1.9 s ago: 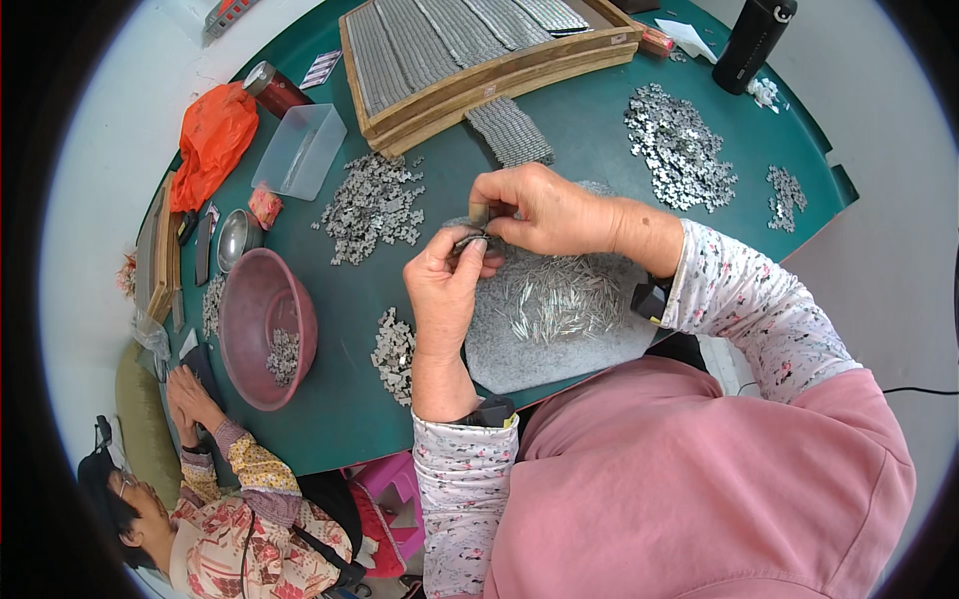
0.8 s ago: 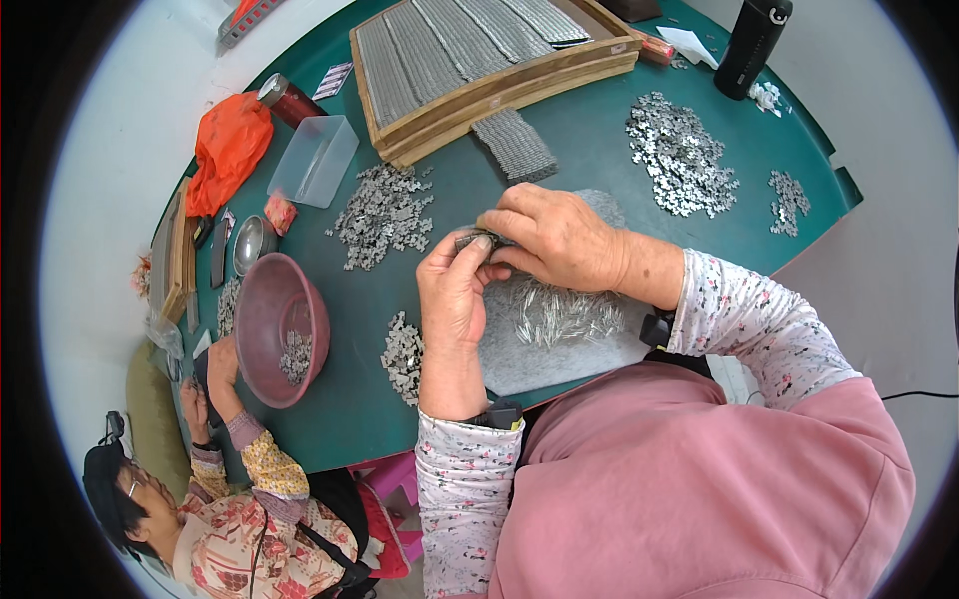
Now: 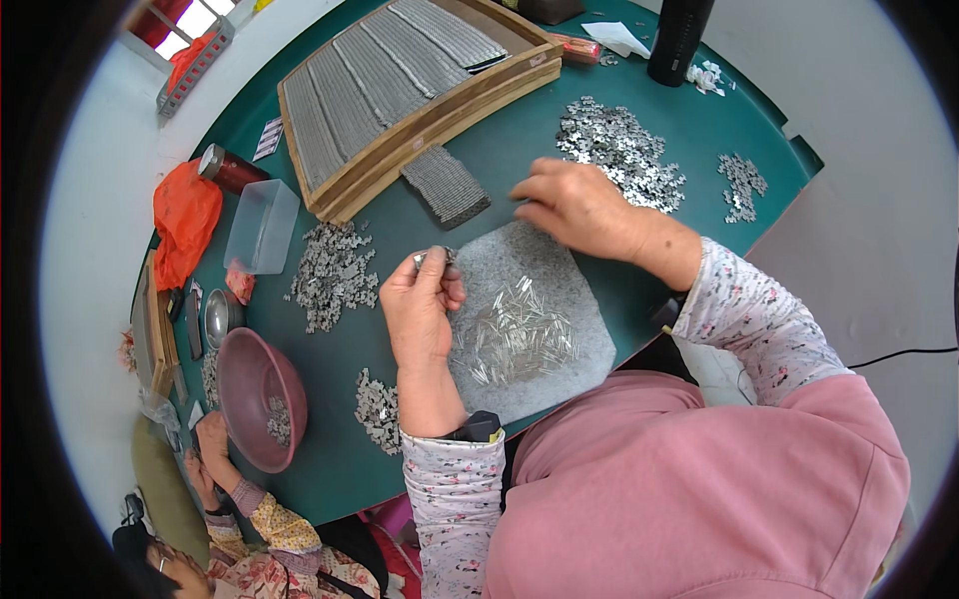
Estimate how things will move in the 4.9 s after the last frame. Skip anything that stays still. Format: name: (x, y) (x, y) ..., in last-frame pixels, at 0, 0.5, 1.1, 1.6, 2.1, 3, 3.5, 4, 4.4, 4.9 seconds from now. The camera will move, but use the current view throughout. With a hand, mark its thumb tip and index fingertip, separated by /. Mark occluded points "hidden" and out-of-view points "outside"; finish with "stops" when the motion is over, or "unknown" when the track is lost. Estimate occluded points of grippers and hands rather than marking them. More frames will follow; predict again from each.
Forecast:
metal watch band strip: (433, 258) (421, 259) (421, 267) (428, 264) (437, 265) (421, 266) (426, 266) (442, 262) (438, 265) (374, 268)
small metal link: hidden hidden (506, 246) (483, 250) (456, 255) hidden hidden hidden hidden hidden
small metal link: hidden hidden hidden hidden hidden hidden (545, 236) (484, 248) (461, 252) hidden
left hand: (437, 247)/(444, 257) (385, 250)/(431, 256) (432, 254)/(437, 255) (443, 258)/(444, 252) (448, 258)/(453, 254) (437, 258)/(442, 253) (440, 258)/(446, 251) (459, 259)/(463, 252) (454, 258)/(457, 252) (382, 258)/(388, 253)
right hand: (526, 214)/(525, 204) (568, 183)/(573, 176) (524, 232)/(512, 224) (492, 257)/(488, 242) (472, 257)/(464, 245) (558, 201)/(550, 191) (565, 228)/(556, 216) (497, 250)/(493, 235) (472, 256)/(470, 242) (505, 258)/(494, 237)

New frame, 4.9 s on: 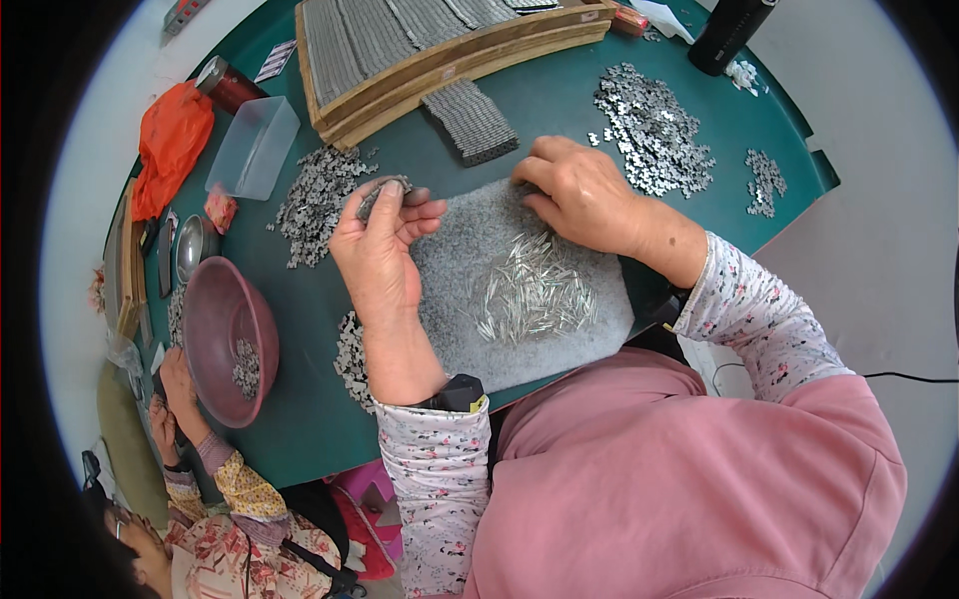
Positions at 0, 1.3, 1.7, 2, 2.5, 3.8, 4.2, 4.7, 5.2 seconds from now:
metal watch band strip: (382, 195) (384, 213) (389, 212) (415, 216) (430, 214) (411, 216) (377, 218) (394, 215) (430, 213)
left hand: (394, 183)/(399, 180) (394, 201)/(398, 196) (403, 202)/(406, 197) (433, 205)/(436, 196) (444, 209)/(446, 198) (422, 202)/(429, 199) (383, 207)/(387, 204) (402, 210)/(407, 202) (441, 213)/(445, 199)
right hand: (528, 206)/(519, 181) (477, 285)/(465, 274) (461, 266)/(453, 256) (459, 173)/(460, 165) (458, 184)/(465, 180) (451, 217)/(439, 193) (466, 287)/(467, 264) (467, 266)/(466, 252) (452, 179)/(456, 177)

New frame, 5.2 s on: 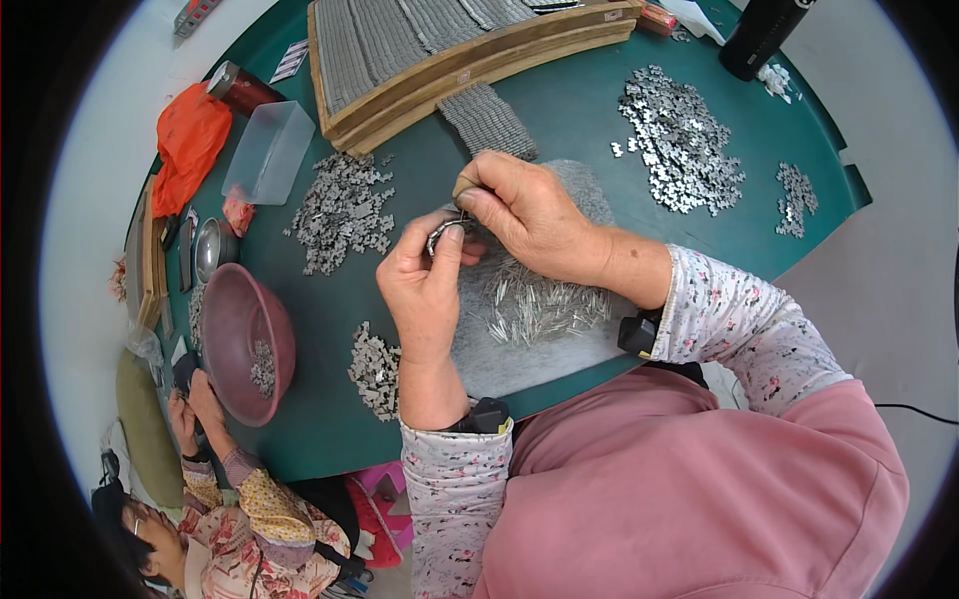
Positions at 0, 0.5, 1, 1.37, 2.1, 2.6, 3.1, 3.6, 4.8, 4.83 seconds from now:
metal watch band strip: (445, 228) (452, 229) (451, 237) (447, 227) (457, 227) (449, 225) (424, 244) (419, 219) (442, 225) (442, 224)
left hand: (456, 228)/(460, 213) (464, 230)/(468, 217) (467, 230)/(470, 220) (436, 224)/(444, 216) (443, 225)/(452, 228) (427, 214)/(442, 227) (441, 235)/(444, 234) (421, 210)/(434, 204) (464, 211)/(469, 213) (464, 210)/(470, 213)
right hand: (466, 196)/(471, 193) (467, 205)/(476, 195) (472, 232)/(469, 208) (466, 242)/(449, 208) (478, 239)/(460, 208) (560, 194)/(570, 176) (569, 234)/(565, 211) (783, 198)/(785, 197) (587, 200)/(581, 192) (582, 203)/(576, 195)

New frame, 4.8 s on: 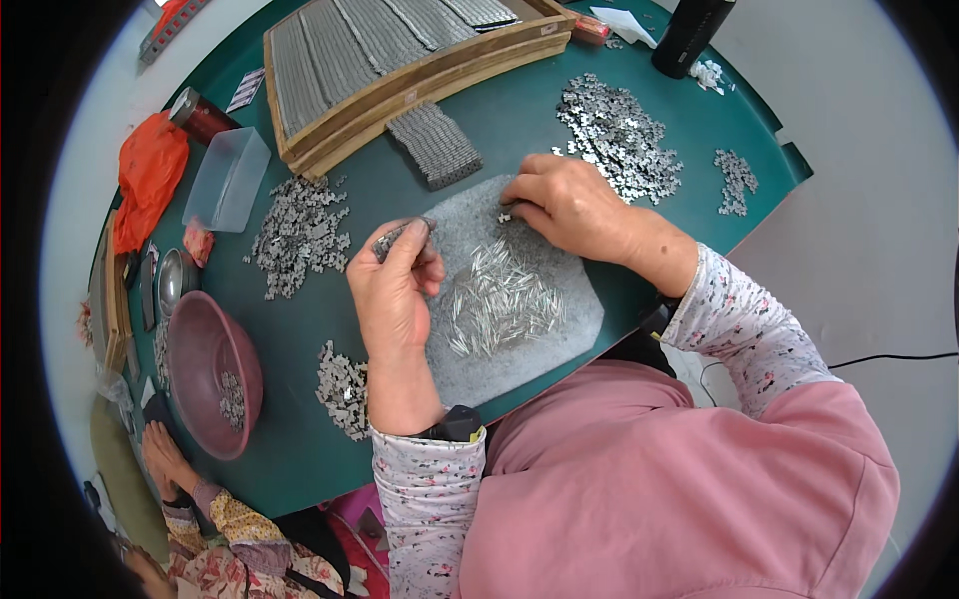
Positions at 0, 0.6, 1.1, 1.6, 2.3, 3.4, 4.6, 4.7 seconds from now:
metal watch band strip: (396, 237) (417, 230) (409, 235) (343, 236) (352, 235) (391, 236) stops
small metal end link: (503, 217) (455, 215) (439, 219) hidden hidden hidden hidden hidden
left hand: (416, 221)/(421, 225) (438, 226)/(439, 217) (430, 224)/(431, 218) (356, 224)/(359, 218) (368, 225)/(369, 218) (411, 228)/(413, 217) stops
right hand: (527, 207)/(521, 200) (469, 216)/(463, 197) (457, 222)/(448, 209) (455, 301)/(448, 291) (448, 277)/(444, 271) (447, 203)/(434, 186) (430, 236)/(424, 212) (428, 239)/(423, 213)

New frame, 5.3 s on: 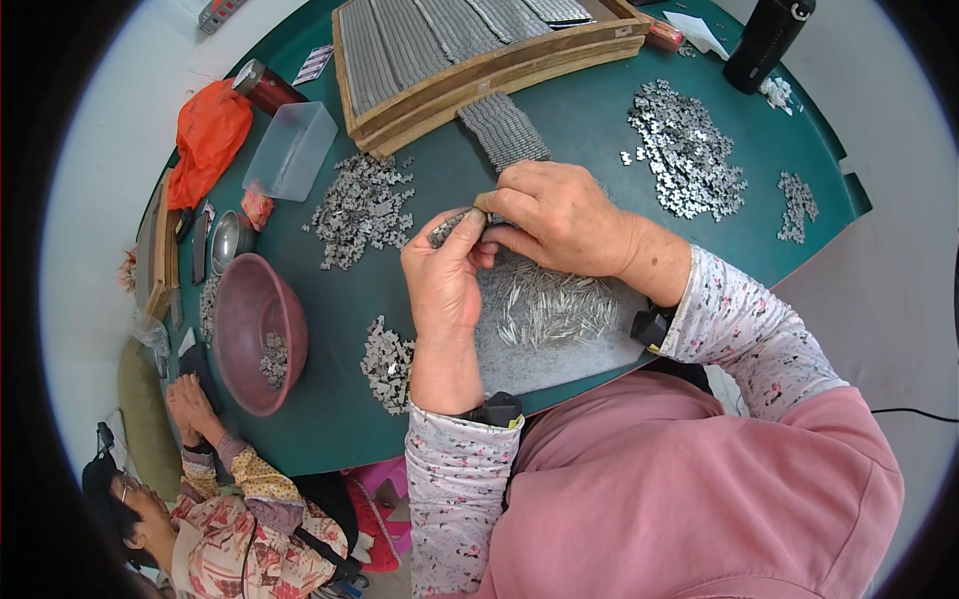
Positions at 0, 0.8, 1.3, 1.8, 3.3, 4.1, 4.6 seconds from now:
metal watch band strip: (462, 223) (504, 204) (511, 176) (507, 174) (519, 173) stops
left hand: (472, 211)/(473, 205) (508, 206)/(511, 208) (504, 186)/(479, 186) (488, 182)/(458, 185) outside (229, 579)/(197, 564) (229, 366)/(208, 324)
right hand: (497, 231)/(486, 201) (533, 196)/(532, 185) (543, 166)/(546, 156) (545, 162)/(550, 143) (439, 355)/(429, 340) (424, 349)/(409, 341) (439, 234)/(435, 227)

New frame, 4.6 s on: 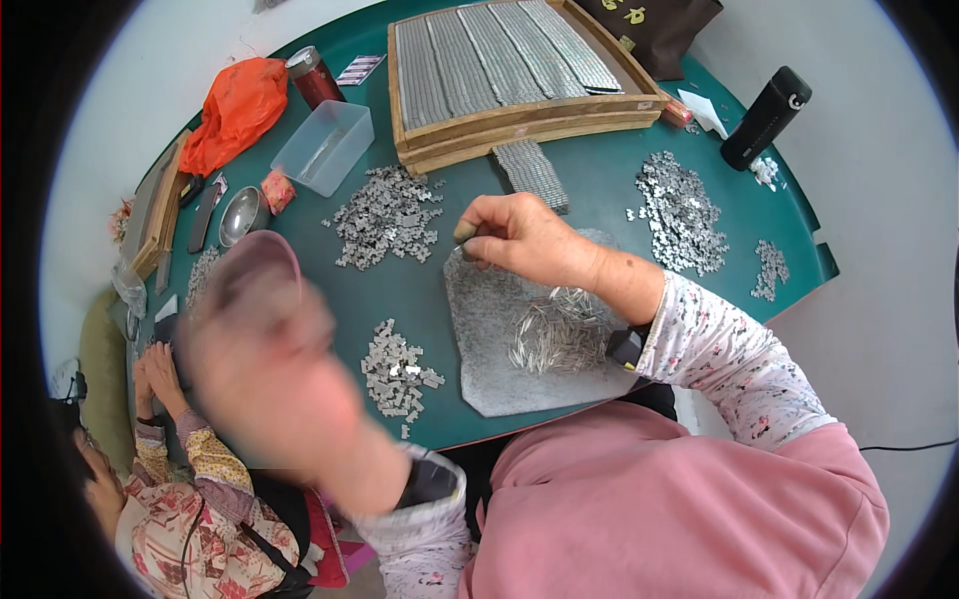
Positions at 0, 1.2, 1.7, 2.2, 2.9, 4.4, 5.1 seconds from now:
short metal band piece: (462, 244) (376, 233) (368, 243) (380, 237) (397, 231) (429, 240) (451, 232)
left hand: (275, 298)/(262, 250) (367, 238)/(382, 224) (351, 239)/(372, 230) (356, 234)/(388, 226) (366, 227)/(407, 223) (422, 228)/(427, 224) (457, 234)/(460, 232)
right hand: (475, 245)/(471, 238) (424, 215)/(401, 192) (477, 238)/(451, 222) (465, 235)/(456, 226) (454, 226)/(445, 218) (494, 273)/(488, 263) (472, 228)/(465, 214)

